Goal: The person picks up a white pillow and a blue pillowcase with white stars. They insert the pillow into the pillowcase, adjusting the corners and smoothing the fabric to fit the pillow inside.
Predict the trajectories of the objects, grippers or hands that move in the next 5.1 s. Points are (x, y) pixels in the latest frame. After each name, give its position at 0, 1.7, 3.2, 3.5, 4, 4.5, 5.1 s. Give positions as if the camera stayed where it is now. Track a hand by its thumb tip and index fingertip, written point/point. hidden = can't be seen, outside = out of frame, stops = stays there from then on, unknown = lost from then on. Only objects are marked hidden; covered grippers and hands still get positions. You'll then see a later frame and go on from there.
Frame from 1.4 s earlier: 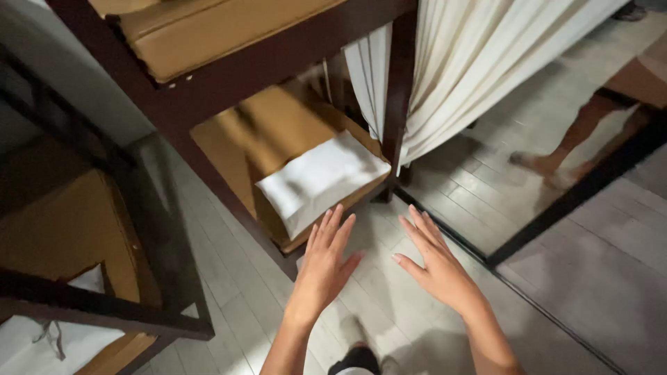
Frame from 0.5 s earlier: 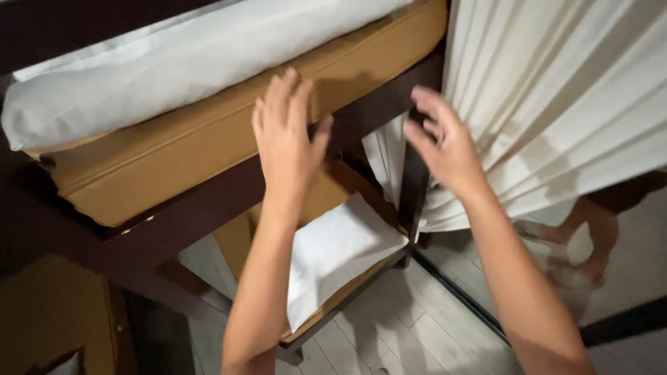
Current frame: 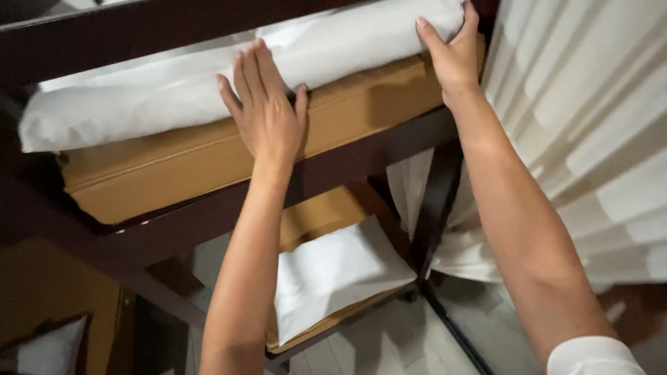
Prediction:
white pillowcase: (250, 75) (375, 325) outside outside outside hidden hidden
left hand: (302, 86)/(258, 46) (357, 374)/(361, 373) outside outside outside outside unknown

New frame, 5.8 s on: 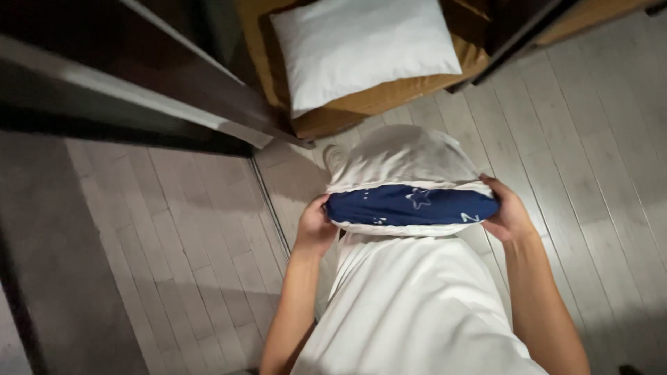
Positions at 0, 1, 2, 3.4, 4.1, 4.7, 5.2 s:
white pillowcase: (404, 165) (435, 163) (444, 180) (442, 167) (426, 165) (398, 165) (395, 162)
blue pillow with white stars: (410, 205) (485, 219) (470, 241) (436, 220) (428, 219) (395, 225) (406, 224)
left hand: (325, 195)/(329, 194) (407, 186)/(413, 185) (413, 213)/(415, 209) (369, 226)/(360, 226) (393, 242)/(384, 202) (435, 230)/(413, 229) (456, 252)/(436, 243)
right hand: (485, 172)/(476, 173) (428, 216)/(434, 214) (405, 252)/(414, 255) (531, 212)/(521, 217) (505, 206)/(494, 207) (465, 202)/(469, 199) (457, 167)/(456, 177)

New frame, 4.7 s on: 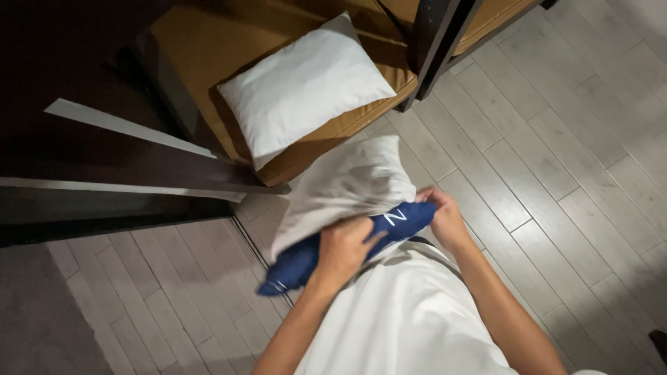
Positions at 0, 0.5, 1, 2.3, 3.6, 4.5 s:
white pillowcase: (344, 185) (345, 183) (360, 176) (311, 257) (319, 298) (299, 329)
blue pillow with white stars: (349, 242) (356, 238) (402, 228) (400, 282) (407, 319) (394, 290)
left hand: (386, 237)/(365, 241) (406, 253)/(387, 248) (348, 259)/(347, 214) (354, 291)/(337, 270) (354, 314)/(344, 304) (325, 316)/(327, 313)
right hand: (412, 204)/(415, 201) (399, 175)/(403, 184) (342, 240)/(336, 194) (361, 262)/(362, 271) (374, 369)/(386, 356) (370, 312)/(358, 307)

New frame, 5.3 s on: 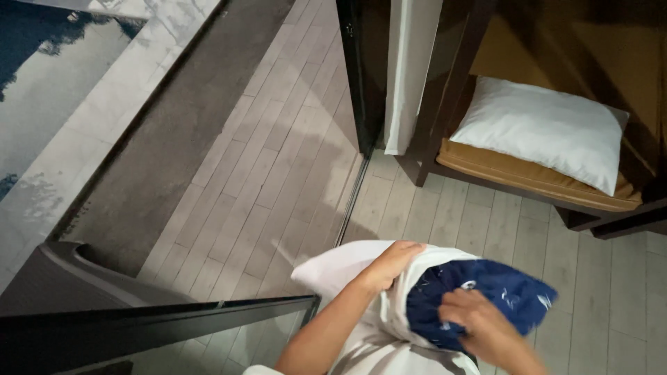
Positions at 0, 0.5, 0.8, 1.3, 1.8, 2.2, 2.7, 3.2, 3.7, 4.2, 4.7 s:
white pillowcase: (354, 269) (395, 252) (428, 249) (481, 218) (393, 258) (400, 257) (385, 252) (425, 273) (558, 323) outside outside
blue pillow with white stars: (479, 297) (489, 320) (459, 321) (518, 335) (498, 318) (522, 306) (493, 318) outside outside outside outside
left hand: (421, 250)/(427, 256) (429, 297)/(437, 286) (410, 256)/(409, 243) (450, 277)/(453, 266) (425, 231)/(423, 227) (416, 271)/(414, 266) (431, 267)/(424, 270) (464, 297)/(459, 286) (488, 345)/(488, 344) outside outside
right hand: (469, 339)/(447, 322) (486, 256)/(518, 235) (471, 272)/(484, 256) (499, 325)/(495, 315) (463, 335)/(461, 321) (498, 300)/(510, 298) (433, 362)/(440, 372) (546, 310)/(558, 321) outside outside outside

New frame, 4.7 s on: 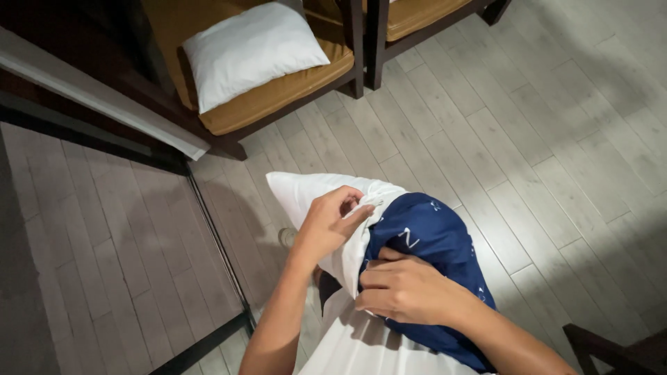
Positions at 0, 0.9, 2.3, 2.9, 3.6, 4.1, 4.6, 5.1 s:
white pillowcase: (323, 208) (305, 253) (310, 241) (326, 234) (331, 203) (310, 216) (316, 243) (294, 246)
blue pillow with white stars: (429, 266) (421, 207) (430, 240) (443, 224) (449, 237) (439, 216) (446, 200) (422, 225)
left hand: (370, 210)/(363, 202) (376, 268)/(374, 274) (340, 223)/(340, 228) (386, 273)/(392, 265) (327, 171)/(324, 160) (347, 181)/(343, 182) (341, 214)/(345, 208) (305, 260)/(308, 252)
right hand: (369, 308)/(364, 302) (378, 276)/(365, 225) (381, 283)/(376, 277) (395, 171)/(410, 159) (380, 224)/(390, 204) (366, 249)/(369, 248) (388, 259)/(401, 232) (402, 256)/(404, 241)

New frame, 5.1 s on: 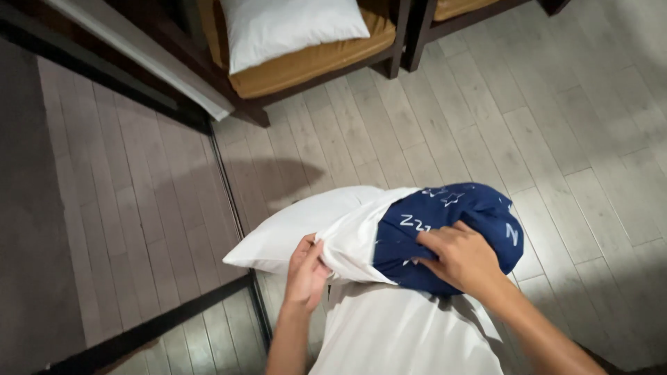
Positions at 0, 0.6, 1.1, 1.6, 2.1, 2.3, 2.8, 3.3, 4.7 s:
white pillowcase: (313, 231) (324, 226) (321, 207) (348, 217) (332, 217) (345, 215) (335, 228) (314, 243) (353, 196)
blue pillow with white stars: (448, 231) (453, 230) (454, 160) (484, 237) (477, 243) (480, 244) (473, 208) (443, 220) (481, 236)
left hand: (322, 247)/(326, 239) (368, 209)/(362, 210) (396, 239)/(391, 229) (382, 268)/(381, 260) (374, 185)/(370, 160) (348, 164)/(345, 152) (345, 251)/(341, 251) (348, 206)/(339, 212) (361, 217)/(355, 197)
right hand: (421, 259)/(426, 245) (407, 297)/(396, 293) (460, 264)/(462, 243) (425, 200)/(443, 182) (386, 263)/(397, 236) (410, 247)/(416, 228) (439, 232)/(434, 218) (405, 278)/(395, 276) (440, 190)/(440, 188)

